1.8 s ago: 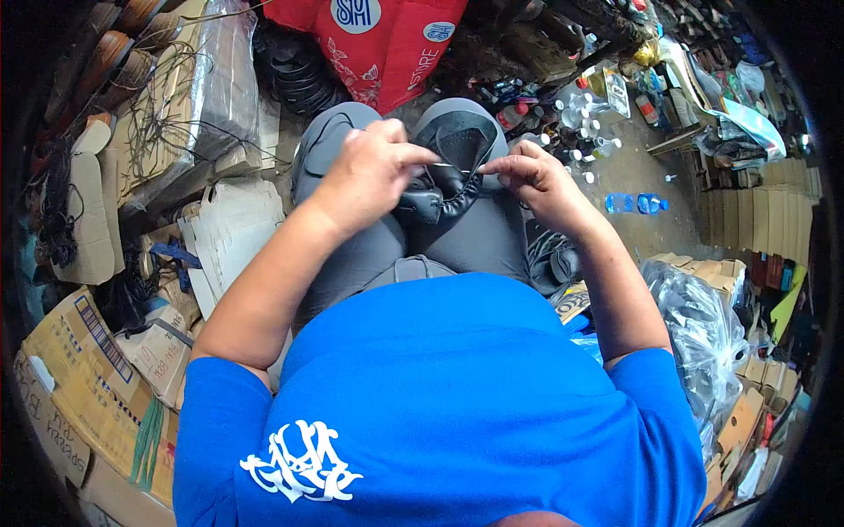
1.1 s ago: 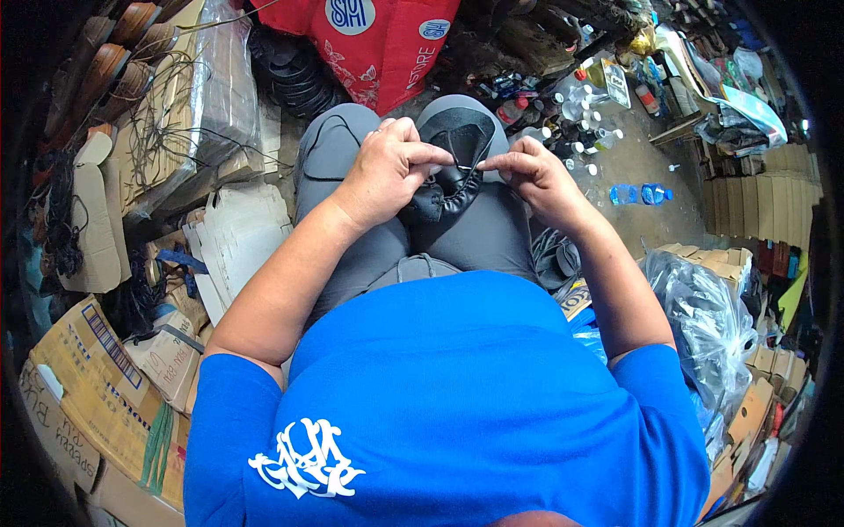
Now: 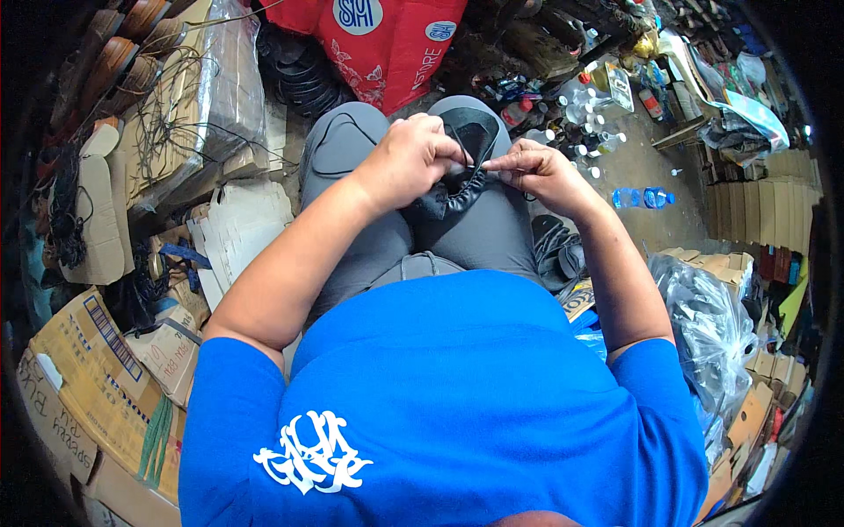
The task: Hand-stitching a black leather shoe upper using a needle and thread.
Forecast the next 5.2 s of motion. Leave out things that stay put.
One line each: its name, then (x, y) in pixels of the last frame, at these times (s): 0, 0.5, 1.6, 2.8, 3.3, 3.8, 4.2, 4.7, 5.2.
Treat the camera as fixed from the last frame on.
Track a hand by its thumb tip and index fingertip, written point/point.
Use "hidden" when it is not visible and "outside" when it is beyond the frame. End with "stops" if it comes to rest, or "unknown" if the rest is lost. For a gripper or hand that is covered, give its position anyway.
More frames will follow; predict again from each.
black leather shoe upper: (462, 174) (463, 169) (465, 162) (451, 167) (452, 170) (463, 176) (445, 166) stops
black stitching thread: (332, 140) (332, 140) (496, 181) (500, 166) (461, 163) (340, 134) (431, 159) (482, 178) (368, 155)
metal sewing needle: (473, 166) (484, 163) (499, 166) hidden hidden hidden hidden hidden hidden
left hand: (452, 169)/(467, 161) (453, 171)/(461, 154) (446, 163)/(449, 159) (415, 171)/(436, 152) (422, 162)/(430, 159) (445, 166)/(453, 160) (314, 160)/(315, 153) (382, 189)/(376, 180) (222, 133)/(233, 106)
right hand: (505, 184)/(485, 167) (491, 180)/(481, 160) (522, 190)/(523, 187) (554, 155)/(552, 144) (501, 171)/(502, 163) (494, 169)/(495, 160) (562, 166)/(563, 164) (524, 184)/(518, 182) (603, 203)/(605, 179)

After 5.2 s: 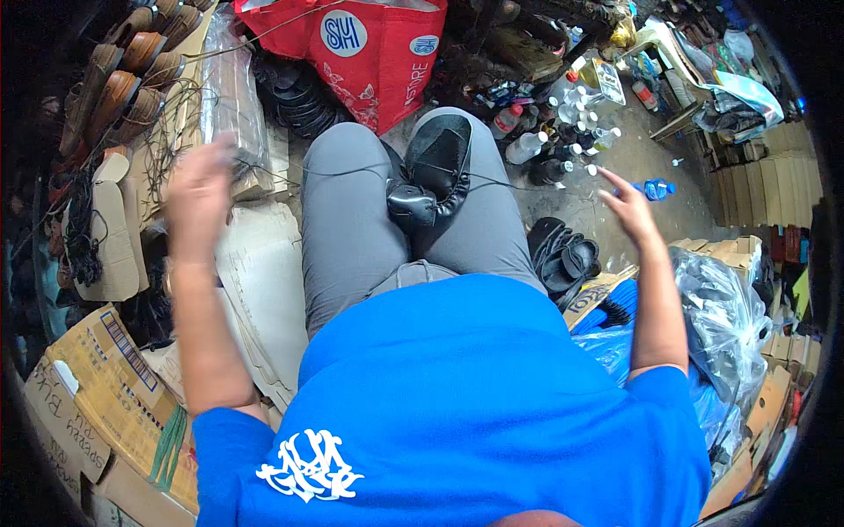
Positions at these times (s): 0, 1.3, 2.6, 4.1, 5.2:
black stitching thread: (356, 171) (477, 177) hidden (503, 164) (353, 163)
left hand: (218, 161)/(226, 135) (454, 171)/(452, 158) (442, 149)/(456, 119) (364, 100)/(371, 139) (437, 229)/(436, 195)
right hand: (599, 196)/(599, 172) (485, 167)/(478, 161) (473, 172)/(469, 170) (543, 109)/(523, 114) (474, 158)/(467, 126)

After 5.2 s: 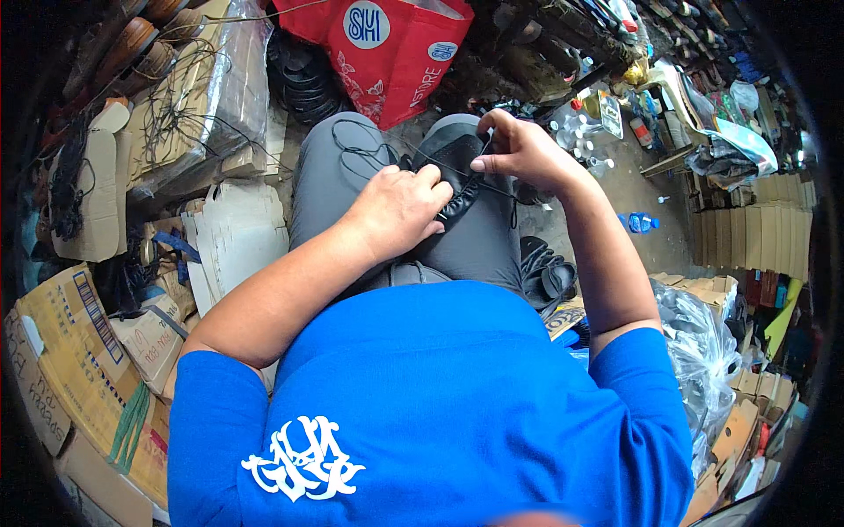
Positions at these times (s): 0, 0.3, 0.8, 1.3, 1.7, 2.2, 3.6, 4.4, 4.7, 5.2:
black leather shoe upper: (454, 171) (452, 176) (444, 188) (443, 182) (444, 183) (443, 182) (446, 176) (450, 178) stops
black stitching thread: (363, 153) (353, 156) (506, 234) (497, 212) (475, 196) (474, 194) (435, 175) (458, 177) (457, 174) (462, 160)
metal sewing needle: (484, 148) (485, 156) (486, 172) (487, 190) (474, 187) hidden (435, 152) (439, 179) (451, 183) (458, 186)
left hand: (434, 231)/(440, 198) (432, 228)/(442, 203) (464, 168)/(469, 140) (466, 173)/(471, 159) (456, 177)/(472, 167) (457, 177)/(472, 166) (419, 162)/(444, 153) (423, 188)/(424, 181) (429, 185)/(443, 174) (435, 189)/(450, 180)
right hand: (481, 168)/(479, 137) (478, 168)/(497, 171) (473, 195)/(487, 203) (502, 205)/(500, 197) (493, 199)/(486, 190) (492, 195)/(484, 184) (485, 211)/(473, 192) (487, 218)/(473, 192) (510, 204)/(478, 188) (509, 198)/(477, 186)

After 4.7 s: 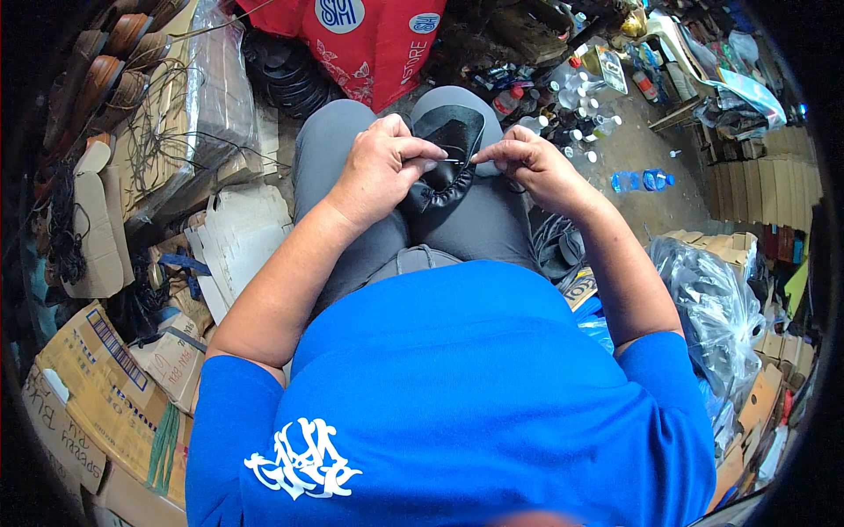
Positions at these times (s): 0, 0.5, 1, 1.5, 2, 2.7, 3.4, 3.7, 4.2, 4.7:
black stitching thread: (455, 150) (458, 135) (460, 132) (456, 133) (456, 150) (490, 173) (458, 163) (445, 156) (489, 155) (469, 165)
metal sewing needle: (450, 161) (458, 163) (468, 161) (477, 159) (483, 161) (496, 160) hidden hidden hidden hidden
left hand: (426, 166)/(440, 153) (434, 169)/(447, 158) (446, 169)/(461, 162) (446, 166)/(453, 151) (424, 163)/(423, 154) (434, 160)/(437, 156) (412, 168)/(419, 163) (280, 164)/(282, 160) (383, 161)/(411, 177) (365, 208)/(365, 196)
right hand: (516, 175)/(479, 162) (514, 169)/(478, 161) (505, 177)/(474, 163) (479, 175)/(472, 156) (495, 170)/(499, 164) (523, 168)/(529, 164) (507, 163)/(496, 159) (571, 159)/(568, 162) (593, 119)/(561, 97) (517, 185)/(522, 188)

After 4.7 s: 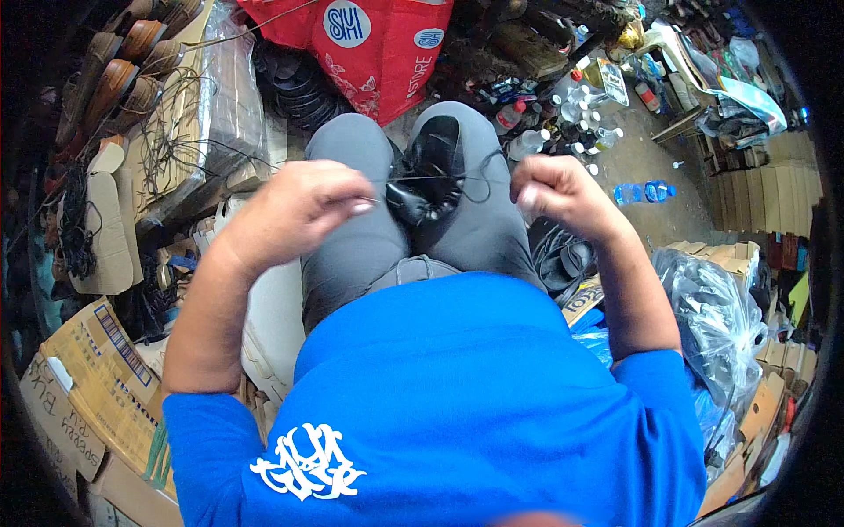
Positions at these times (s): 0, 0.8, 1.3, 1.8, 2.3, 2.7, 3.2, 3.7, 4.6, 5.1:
black leather shoe upper: (430, 171) (430, 171) (430, 171) (439, 187) (436, 183) (437, 183) (435, 181) (453, 172) (438, 170) (438, 170)
black stitching thread: (468, 178) (469, 178) (446, 174) (354, 127) hidden hidden hidden (468, 183) (460, 171) (363, 184)
metal sewing needle: hidden hidden hidden (489, 169) (473, 175) (468, 177) hidden hidden hidden hidden
left hand: (368, 218)/(368, 206) (394, 174)/(415, 151) (389, 171)/(380, 167) (458, 179)/(460, 146) (457, 175)/(461, 163) (456, 178)/(465, 168) (443, 164)/(469, 147) (438, 187)/(442, 170) (366, 87)/(368, 126) (262, 145)/(259, 117)
right hand: (514, 198)/(521, 201) (485, 191)/(484, 179) (494, 182)/(511, 188) (503, 179)/(497, 166) (489, 179)/(485, 171) (488, 187)/(479, 177) (485, 187)/(480, 185) (487, 198)/(490, 183) (558, 142)/(556, 178) (572, 193)/(573, 161)

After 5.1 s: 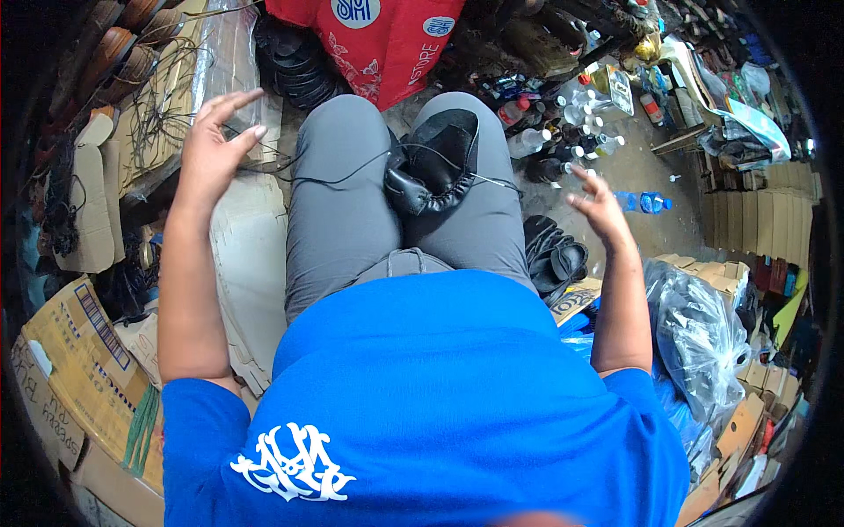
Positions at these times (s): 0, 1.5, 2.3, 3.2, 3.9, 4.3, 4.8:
black stitching thread: (356, 171) (479, 178) (478, 179) (524, 197) (424, 157) (317, 159) (316, 157)
metal sewing needle: hidden (485, 162) (468, 162) hidden (430, 141) (443, 158) (430, 152)
left hand: (256, 123)/(256, 94) (465, 151)/(459, 137) (449, 156)/(470, 145) (449, 158)/(474, 144) (392, 155)/(419, 142) (414, 170)/(430, 157) (405, 160)/(418, 149)
right hand: (567, 198)/(571, 165) (499, 182)/(503, 185) (493, 172)/(482, 161) (487, 170)/(475, 161) (485, 191)/(469, 171) (492, 189)/(469, 168) (490, 196)/(469, 171)

